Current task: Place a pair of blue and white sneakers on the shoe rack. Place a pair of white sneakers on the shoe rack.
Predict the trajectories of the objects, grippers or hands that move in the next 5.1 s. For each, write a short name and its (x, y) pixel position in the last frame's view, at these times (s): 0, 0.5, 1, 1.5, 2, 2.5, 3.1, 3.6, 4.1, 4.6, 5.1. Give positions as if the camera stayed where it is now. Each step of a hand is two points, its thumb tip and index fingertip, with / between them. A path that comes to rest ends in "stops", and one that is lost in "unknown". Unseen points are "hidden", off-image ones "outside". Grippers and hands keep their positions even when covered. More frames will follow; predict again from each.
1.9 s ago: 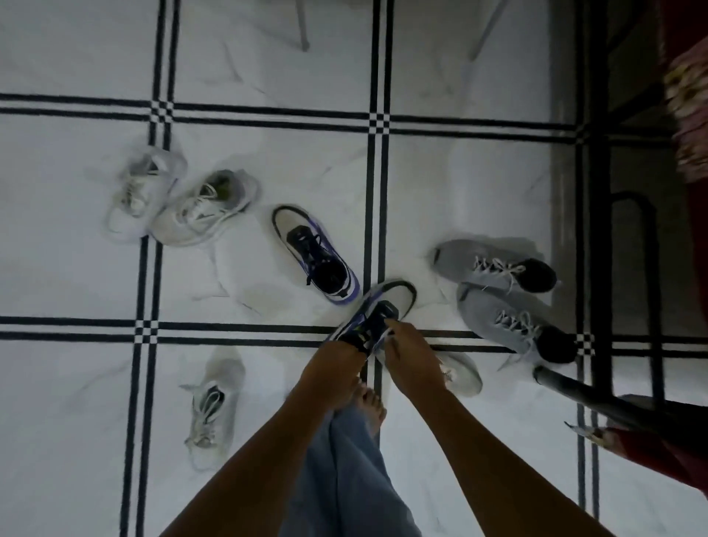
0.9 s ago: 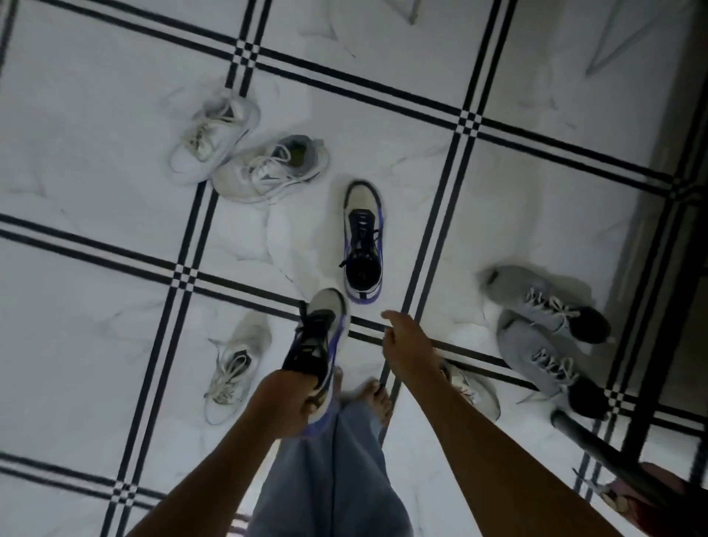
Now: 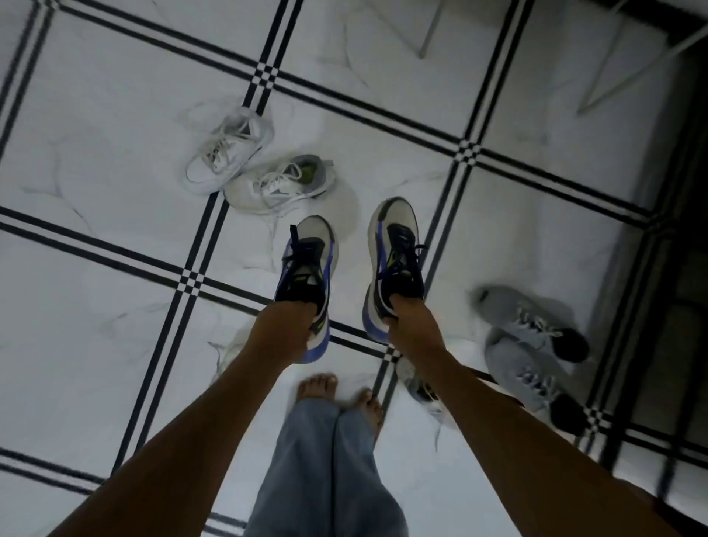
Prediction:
blue and white sneaker: (306, 282) outside hidden outside outside outside outside outside stops
blue and white sneaker: (395, 266) outside hidden outside outside outside outside outside stops

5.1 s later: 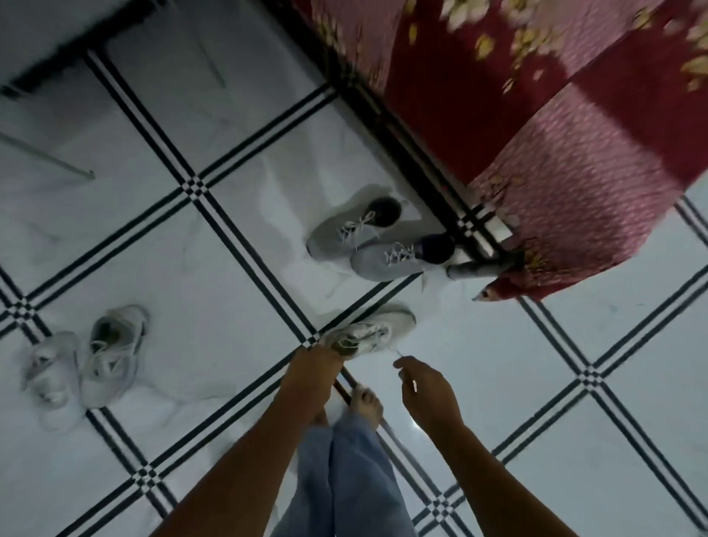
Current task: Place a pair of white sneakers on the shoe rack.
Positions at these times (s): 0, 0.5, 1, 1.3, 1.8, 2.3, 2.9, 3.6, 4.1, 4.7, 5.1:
white sneaker with gray collar: (371, 333) (375, 334) (286, 365) (199, 408) (103, 336) (113, 260) (106, 268) outside outside outside outside
white sneaker with gray collar: (114, 354) (114, 354) (114, 354) (114, 354) (114, 354) (112, 359) (88, 350) outside outside outside outside
left hand: (328, 368)/(336, 362) (300, 390)/(305, 380) (256, 473)/(248, 467) outside (21, 453)/(26, 436) (100, 319)/(96, 325) (72, 346)/(62, 339) outside unknown
right hand: (410, 375)/(395, 364) (314, 348)/(332, 346) (252, 410)/(263, 402) (157, 482)/(163, 460) (53, 405)/(53, 391) (106, 295)/(94, 285) (105, 298)/(85, 290) outside outside outside outside

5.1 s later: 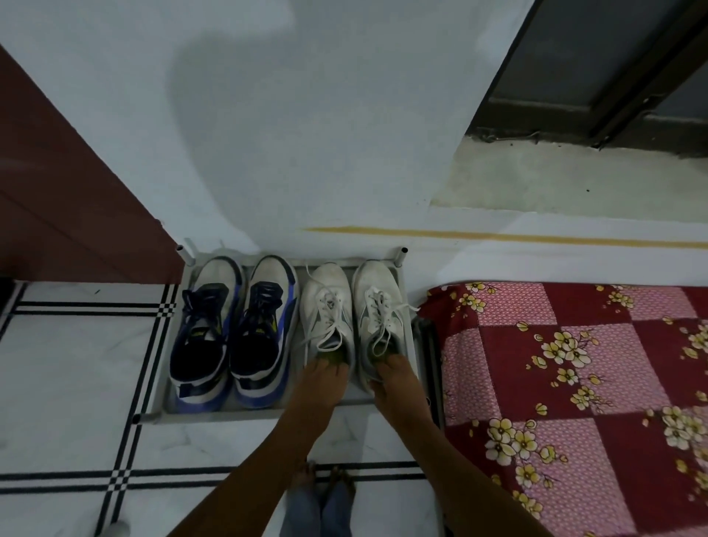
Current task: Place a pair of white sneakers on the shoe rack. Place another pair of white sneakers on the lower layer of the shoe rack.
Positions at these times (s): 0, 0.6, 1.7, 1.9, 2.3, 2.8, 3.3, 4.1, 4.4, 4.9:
left hand: (321, 429)/(332, 399) (324, 398)/(333, 386) (322, 389)/(335, 375) (313, 397)/(332, 378) (323, 440)/(335, 407) outside outside unknown
right hand: (374, 387)/(371, 369) (383, 393)/(371, 375) (380, 389)/(375, 373) (375, 393)/(372, 368) (378, 419)/(373, 395) outside outside outside outside outside

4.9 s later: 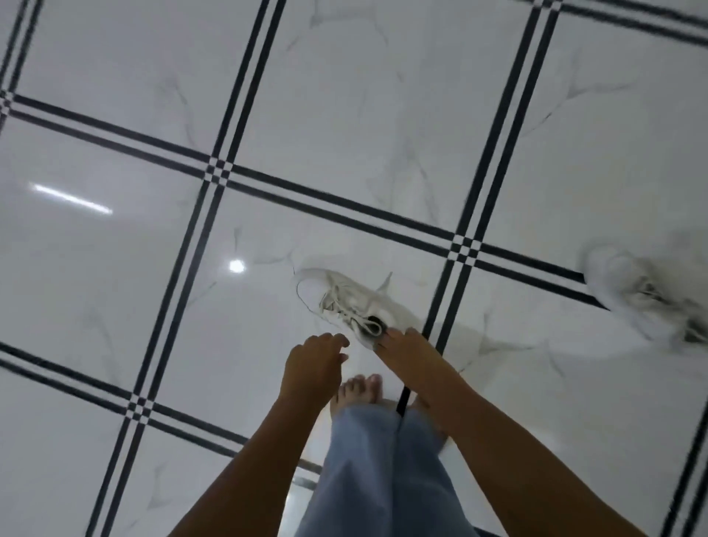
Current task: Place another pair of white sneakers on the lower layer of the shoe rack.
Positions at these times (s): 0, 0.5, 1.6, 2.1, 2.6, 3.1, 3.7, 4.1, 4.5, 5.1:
plain white sneaker: (348, 307) (416, 317) outside outside outside hidden hidden outside outside outside
plain white sneaker: (644, 297) (644, 297) (644, 297) (636, 302) outside hidden hidden outside outside outside
left hand: (343, 351)/(347, 340) (381, 360)/(387, 349) outside outside/(687, 337) outside unknown
right hand: (414, 380)/(401, 369) (430, 395)/(423, 367) outside outside outside unknown

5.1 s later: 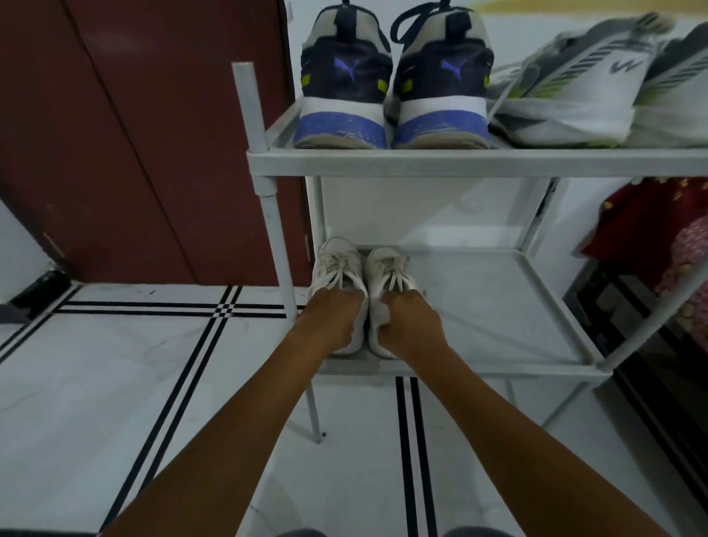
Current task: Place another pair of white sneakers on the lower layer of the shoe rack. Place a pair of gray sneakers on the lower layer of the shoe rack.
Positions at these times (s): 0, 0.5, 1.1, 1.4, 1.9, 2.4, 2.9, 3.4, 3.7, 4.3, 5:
left hand: (348, 321)/(352, 304) (353, 322)/(357, 304) (347, 336)/(361, 303) (371, 307)/(379, 286) (467, 260)/(475, 251) unknown
right hand: (384, 323)/(381, 301) (390, 325)/(389, 305) (395, 332)/(390, 302) (407, 293)/(406, 284) (505, 259)/(495, 264) unknown

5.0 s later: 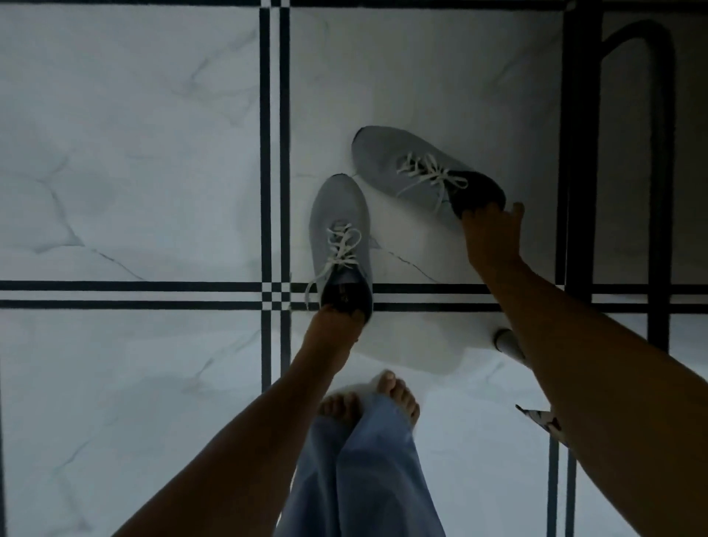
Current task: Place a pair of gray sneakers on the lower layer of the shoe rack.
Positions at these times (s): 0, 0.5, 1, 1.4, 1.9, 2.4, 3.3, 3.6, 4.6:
gray sneaker: (341, 249) (313, 196) hidden hidden hidden outside outside outside outside
gray sneaker: (462, 185) (482, 205) hidden hidden hidden outside outside outside outside
left hand: (356, 326)/(351, 317) (312, 338)/(341, 286) unknown

